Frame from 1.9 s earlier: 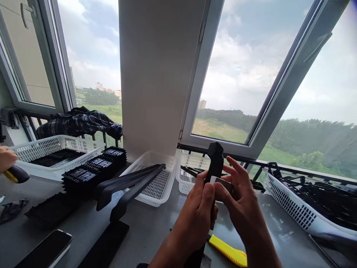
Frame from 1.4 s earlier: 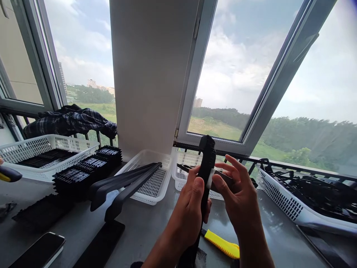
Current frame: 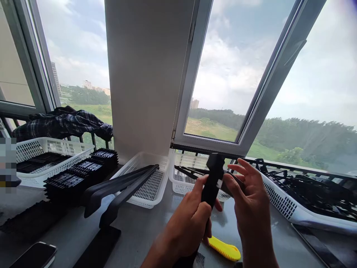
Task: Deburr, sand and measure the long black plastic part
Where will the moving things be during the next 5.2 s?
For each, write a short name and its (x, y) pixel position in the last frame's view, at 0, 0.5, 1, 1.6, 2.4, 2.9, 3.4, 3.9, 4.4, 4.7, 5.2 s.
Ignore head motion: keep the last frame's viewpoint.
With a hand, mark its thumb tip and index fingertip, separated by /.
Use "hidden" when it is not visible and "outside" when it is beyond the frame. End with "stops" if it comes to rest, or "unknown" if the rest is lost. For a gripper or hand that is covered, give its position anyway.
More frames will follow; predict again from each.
long black plastic part: (202, 220) (203, 216) (205, 221) (200, 215) (204, 217) (201, 213) (201, 219) (202, 223) (200, 225) (226, 232) (224, 227)
gray and white sanding block: (226, 183) (225, 183) (230, 183) (215, 183) (228, 184) (215, 181) (230, 187) (226, 181) (225, 183) (249, 193) (234, 204)
left hand: (210, 208)/(217, 182) (217, 201)/(216, 182) (213, 219)/(222, 191) (210, 200)/(204, 170) (212, 207)/(210, 171) (215, 200)/(206, 169) (213, 201)/(216, 186) (213, 189)/(216, 196) (213, 190)/(215, 193) (233, 221)/(239, 203) (233, 223)/(236, 201)
right hand: (225, 174)/(236, 160) (224, 170)/(225, 172) (229, 170)/(230, 172) (213, 172)/(212, 172) (227, 172)/(228, 169) (216, 175)/(216, 171) (227, 175)/(227, 174) (222, 177)/(224, 173) (219, 178)/(223, 172) (257, 178)/(238, 186) (240, 181)/(234, 195)

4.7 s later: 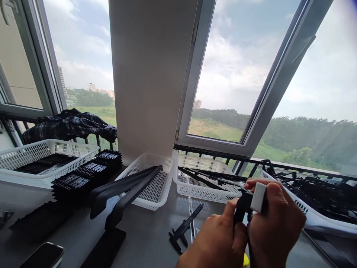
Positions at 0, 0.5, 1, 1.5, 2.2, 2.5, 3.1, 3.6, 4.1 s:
long black plastic part: (234, 238) (231, 233) (226, 225) (229, 226) outside hidden outside outside outside
gray and white sanding block: (259, 198) (242, 209) (237, 210) (255, 204) outside outside outside outside outside
left hand: (242, 228)/(248, 208) (241, 229)/(244, 206) (236, 224)/(238, 204) (236, 228)/(247, 208) (114, 211)/(135, 155) unknown
right hand: (267, 182)/(246, 190) (249, 185)/(242, 200) (243, 185)/(237, 201) (259, 188)/(249, 190) outside/(268, 257) outside outside outside outside

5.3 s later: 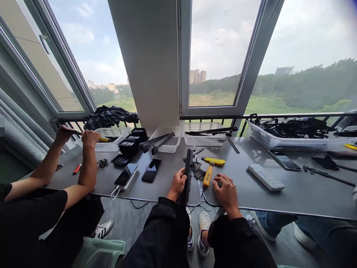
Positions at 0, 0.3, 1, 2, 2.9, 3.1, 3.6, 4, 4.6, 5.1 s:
yellow corded rotary tool: (208, 176) (208, 176) (208, 176) (208, 176) (214, 182) (212, 181) (211, 179) stops
left hand: (188, 177)/(190, 170) (188, 177)/(190, 170) (188, 176)/(190, 169) (188, 175)/(190, 168) (188, 175)/(190, 169) (187, 174)/(189, 168) (188, 175)/(190, 169) (188, 175)/(190, 169) (188, 174)/(189, 169) (188, 170)/(189, 163)
right hand: (215, 182)/(214, 181) (216, 182)/(214, 181) (218, 182)/(215, 181) (184, 205)/(185, 203) (205, 222)/(199, 238) (200, 224)/(196, 245) (203, 228)/(198, 246) (200, 222)/(195, 235) (217, 216)/(217, 211) (208, 179)/(214, 178)

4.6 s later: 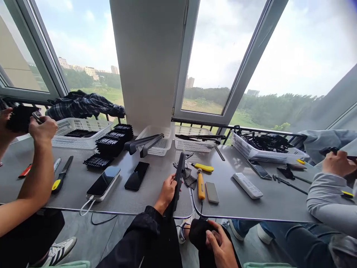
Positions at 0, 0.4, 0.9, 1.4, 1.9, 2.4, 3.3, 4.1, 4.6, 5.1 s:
long black plastic part: (177, 185) (179, 188) (176, 183) (173, 181) (173, 183) (174, 180) (174, 176) (175, 179) (172, 180) (167, 179)
left hand: (179, 181)/(180, 175) (180, 176)/(180, 169) (176, 183)/(180, 164) (175, 181)/(177, 164) (175, 183)/(176, 165) (175, 181)/(176, 162) (176, 178)/(177, 162) (175, 182)/(176, 163) (173, 182)/(175, 163) (170, 180)/(172, 168)
right hand: (208, 227)/(205, 219) (198, 186)/(202, 184) (201, 186)/(202, 188) (201, 184)/(200, 185) (197, 190)/(198, 189) (197, 189)/(200, 189) (199, 189)/(202, 189) (201, 192)/(206, 191) (200, 191)/(204, 191) (201, 190)/(201, 188)

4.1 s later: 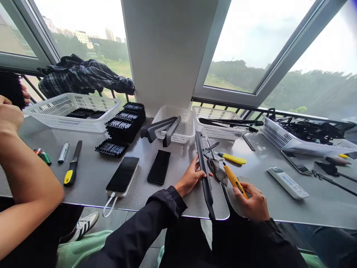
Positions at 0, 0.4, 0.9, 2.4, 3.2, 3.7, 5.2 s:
long black plastic part: (204, 173) (201, 173) (196, 173) (208, 138) (199, 138) (208, 142) (219, 152)
yellow corded rotary tool: (235, 182) (234, 180) (234, 180) hidden (214, 169) (217, 163) (236, 148)
left hand: (206, 177)/(203, 153) (203, 177)/(201, 153) (201, 176)/(200, 159) (213, 133)/(207, 126) (200, 130)/(198, 128) (208, 133)/(209, 134) (222, 149)/(223, 141)

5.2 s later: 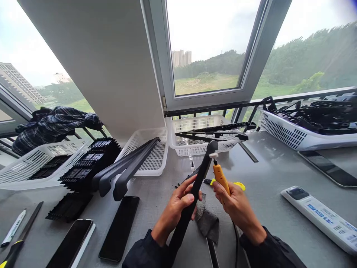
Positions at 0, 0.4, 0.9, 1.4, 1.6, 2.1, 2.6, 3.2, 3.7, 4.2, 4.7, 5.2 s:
long black plastic part: (191, 199) (190, 197) (178, 200) (175, 206) (170, 205) (168, 202) (173, 201) (178, 205) stops
yellow corded rotary tool: (221, 181) (217, 183) (207, 198) (202, 209) (198, 224) (202, 259) (199, 232) (205, 209) (209, 203) (212, 197) (213, 196) (212, 200)
left hand: (193, 196)/(199, 176) (190, 192)/(197, 173) (176, 179)/(181, 165) (176, 180)/(180, 165) (171, 178)/(173, 163) (167, 175)/(169, 162) (171, 178)/(176, 163) (177, 183)/(182, 166) (178, 184)/(186, 167) (181, 186)/(190, 169) (182, 187)/(190, 169) (180, 185)/(188, 168)
right hand: (212, 182)/(219, 196) (208, 185)/(219, 198) (197, 204)/(214, 214) (192, 217)/(208, 222) (190, 237)/(209, 237) outside (191, 248)/(213, 245) (199, 221)/(211, 229) (203, 212)/(216, 219) (204, 205)/(217, 214) (205, 203)/(220, 212) (203, 208)/(218, 215)

